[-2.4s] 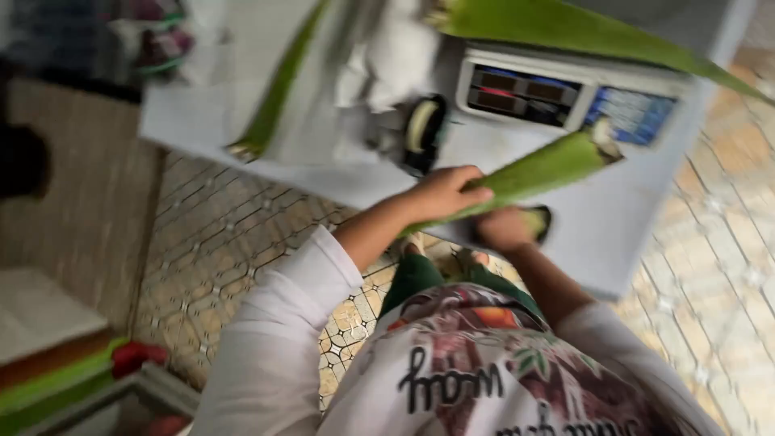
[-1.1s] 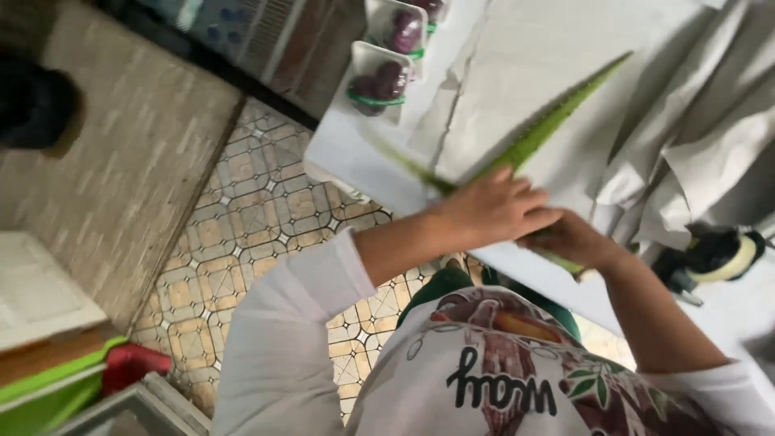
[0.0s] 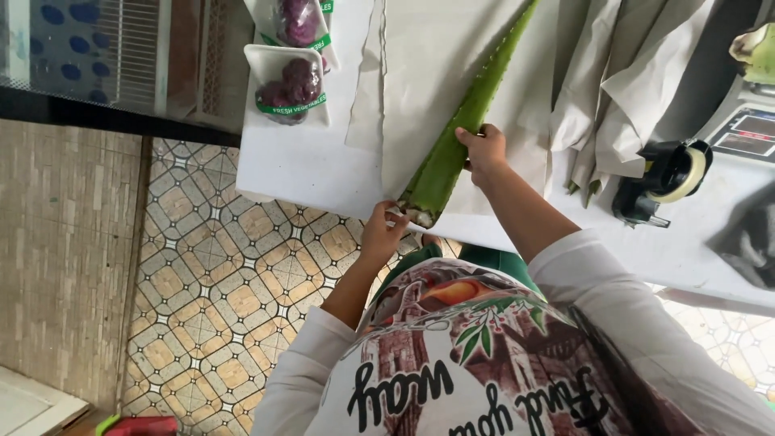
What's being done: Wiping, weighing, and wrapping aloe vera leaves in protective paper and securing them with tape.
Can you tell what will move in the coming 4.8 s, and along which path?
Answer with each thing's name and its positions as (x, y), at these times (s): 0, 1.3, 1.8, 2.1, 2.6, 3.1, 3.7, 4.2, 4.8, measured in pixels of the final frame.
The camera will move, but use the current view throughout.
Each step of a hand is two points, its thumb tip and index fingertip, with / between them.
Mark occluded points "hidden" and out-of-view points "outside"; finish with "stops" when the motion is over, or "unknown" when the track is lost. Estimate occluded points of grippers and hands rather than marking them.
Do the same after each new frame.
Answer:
green aloe vera leaf: (466, 121) (470, 113) (467, 118) (467, 131) (452, 169) (467, 118) hidden hidden hidden
off-white wrapping paper sheet: (442, 85) (477, 37) (519, 13) (584, 43) (572, 65) (590, 51) (574, 49) (570, 57) (564, 67)
left hand: (405, 215)/(393, 204) (414, 129)/(398, 121) (434, 116)/(429, 112) (453, 136)/(457, 112) (456, 175)/(462, 130) (437, 136)/(442, 114) (461, 184)/(468, 142) (453, 182)/(474, 145) (453, 183)/(475, 151)
right hand: (456, 127)/(472, 127) (461, 130)/(479, 128) (462, 130)/(478, 130) (463, 130)/(478, 129) (492, 128)/(491, 132) (466, 122)/(480, 122) (474, 121)/(480, 118) (480, 142)/(489, 147) (483, 132)/(483, 147)

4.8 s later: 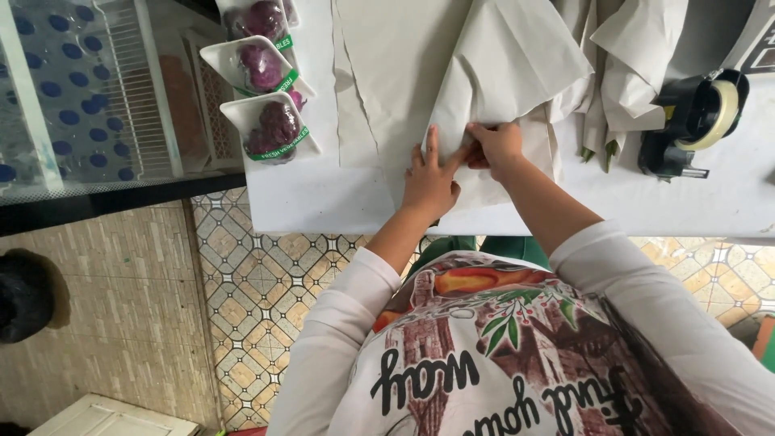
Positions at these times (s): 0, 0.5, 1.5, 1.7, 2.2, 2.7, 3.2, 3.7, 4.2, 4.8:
green aloe vera leaf: hidden hidden hidden hidden (463, 76) (451, 86) (445, 87) (439, 89) (446, 88) (457, 97)
off-white wrapping paper sheet: (490, 85) (480, 76) (488, 50) (487, 37) (477, 41) (476, 35) (468, 37) (456, 39) (462, 46) (463, 75)
left hand: (452, 184)/(465, 146) (449, 183)/(466, 146) (461, 179)/(466, 152) (455, 178)/(465, 153) (448, 174)/(446, 134) (444, 174)/(431, 124) (431, 172)/(419, 117) (423, 167)/(414, 114) (442, 173)/(431, 120) (452, 127)/(438, 101)
right hand: (471, 123)/(476, 137) (494, 81)/(503, 94) (434, 91)/(475, 75) (442, 75)/(477, 62) (446, 72)/(471, 56) (451, 70)/(468, 50) (436, 56)/(460, 52) (431, 58)/(452, 59) (444, 48)/(463, 57) (462, 45)/(473, 52)

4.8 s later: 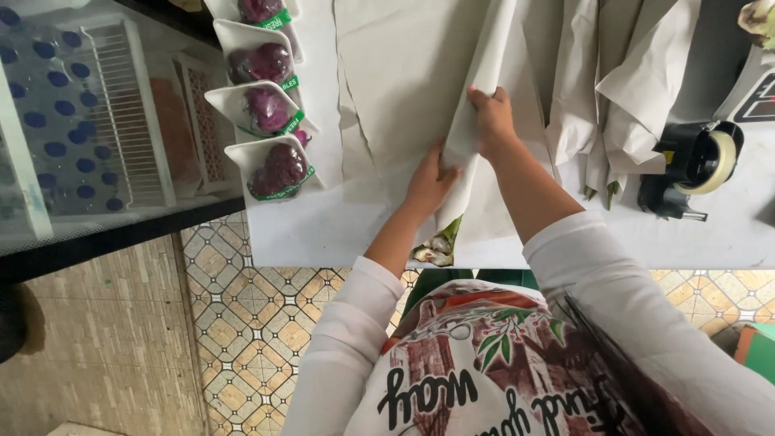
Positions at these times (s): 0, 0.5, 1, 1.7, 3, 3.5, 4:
off-white wrapping paper sheet: (470, 115) (467, 112) (461, 118) (447, 118) (447, 130) (443, 124) (446, 133)
left hand: (459, 167)/(444, 138) (464, 141)/(459, 124) (467, 148)/(450, 131) (462, 133)/(429, 124) (424, 100)/(423, 119) (440, 139)/(473, 150) (458, 171)/(448, 151)
right hand: (469, 87)/(478, 92) (483, 70)/(458, 89) (473, 82)/(453, 97) (435, 210)/(464, 150) (436, 196)/(456, 136) (451, 192)/(464, 129) (480, 177)/(480, 121)

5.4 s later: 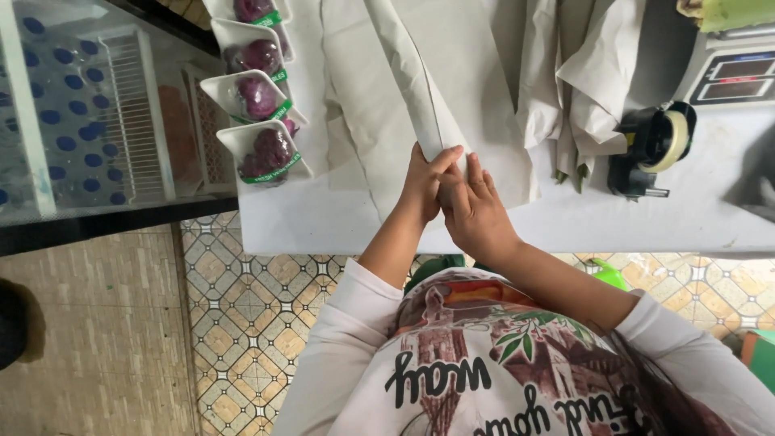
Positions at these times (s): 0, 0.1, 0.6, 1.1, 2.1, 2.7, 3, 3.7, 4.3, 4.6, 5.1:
off-white wrapping paper sheet: (430, 109) (435, 111) (451, 112) (433, 103) (449, 119) (454, 132) (453, 134) (467, 142) (475, 132) (461, 125) (449, 127)
strip of clear tape: hidden hidden hidden hidden hidden hidden (688, 195) (698, 205) (491, 172) (485, 172) (475, 171)
left hand: (472, 141)/(438, 135) (466, 144)/(433, 129) (473, 144)/(446, 117) (459, 153)/(445, 129) (472, 166)/(458, 141) (472, 178)/(456, 151) (470, 181)/(454, 154) (486, 183)/(466, 144) (507, 188)/(481, 151) (504, 177)/(467, 143) (490, 183)/(454, 144)
right hand: (451, 206)/(445, 178) (463, 208)/(462, 169) (464, 177)/(458, 170) (682, 183)/(678, 182) (684, 177)/(680, 195) (683, 196)/(691, 211) (689, 196)/(704, 218) (667, 200)/(693, 220) (496, 169)/(512, 171) (486, 164)/(491, 170) (464, 169)/(506, 153)

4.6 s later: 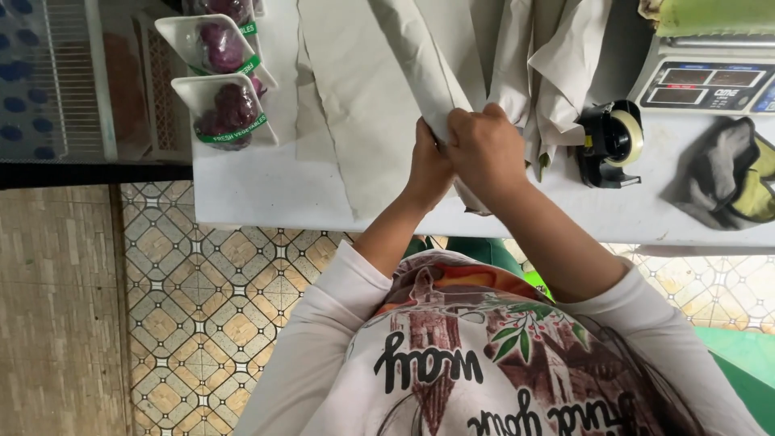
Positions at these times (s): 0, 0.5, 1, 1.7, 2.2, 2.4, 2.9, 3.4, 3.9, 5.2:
green aloe vera leaf: hidden hidden hidden hidden (494, 96) (510, 76) (503, 38) (469, 50) hidden hidden
off-white wrapping paper sheet: (438, 97) (428, 96) (434, 102) (436, 78) (491, 72) (509, 58) (504, 26) (473, 18) (459, 30) (483, 29)
off-white wrapping paper sheet: (369, 103) (369, 103) (369, 103) (369, 103) (369, 103) (397, 76) (393, 88) (357, 126) (342, 134) (461, 90)
gray and yellow cloth: (729, 172) (729, 172) (729, 172) (729, 172) (729, 172) (729, 172) (729, 172) (729, 172) hidden (771, 167)
strip of clear tape: (459, 146) (449, 145) (454, 162) hidden hidden hidden hidden hidden hidden hidden
left hand: (476, 154)/(442, 119) (463, 156)/(430, 116) (452, 177)/(435, 125) (462, 162)/(436, 112) (402, 127)/(382, 106) (364, 177)/(320, 156) (360, 175)/(337, 168) (307, 207)/(299, 214) (300, 209)/(285, 202) (657, 48)/(635, 13)
right hand: (460, 138)/(465, 144) (439, 141)/(480, 129) (454, 159)/(470, 144) (429, 131)/(460, 89) (486, 100)/(469, 104) (503, 90)/(496, 74) (494, 65)/(498, 43) (462, 71)/(486, 6) (446, 72)/(442, 40) (704, 190)/(736, 157)

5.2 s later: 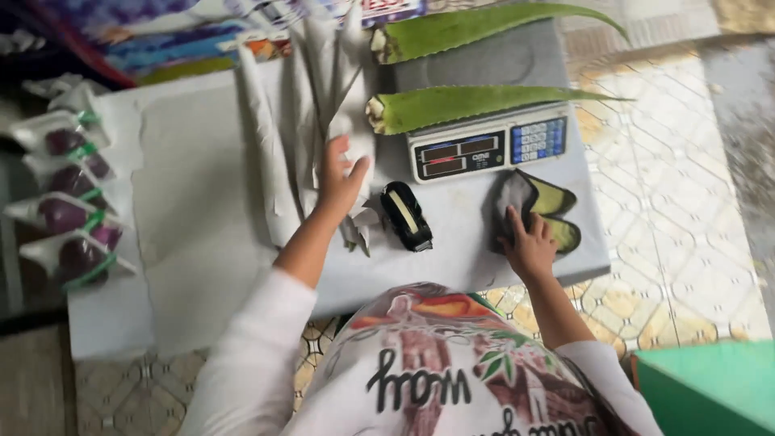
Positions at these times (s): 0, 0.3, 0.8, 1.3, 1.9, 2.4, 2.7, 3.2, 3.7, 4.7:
gray and yellow cloth: (535, 212) (537, 213) (534, 220) (534, 220) (534, 220) (534, 220) (534, 220) (534, 220) (534, 220) (604, 261)
long curved aloe vera leaf: (484, 24) (484, 24) (484, 24) (484, 24) (484, 24) (490, 28) outside (544, 15) (579, 38) (528, 218)
left hand: (367, 155)/(345, 134) (402, 153)/(375, 127) (444, 238)/(464, 221) (407, 233)/(435, 217) (396, 163)/(353, 145) (384, 159)/(341, 155) (406, 145)/(394, 133) (427, 182)/(410, 160) (442, 57)/(460, 40) (481, 241)/(476, 230)
right hand: (501, 240)/(511, 208) (514, 234)/(518, 211) (565, 164)/(567, 159) (609, 96)/(603, 100) (602, 108)/(604, 110) (574, 12)/(567, 34) outside (681, 3)/outside (690, 41)/(713, 6) (612, 267)/(621, 241)

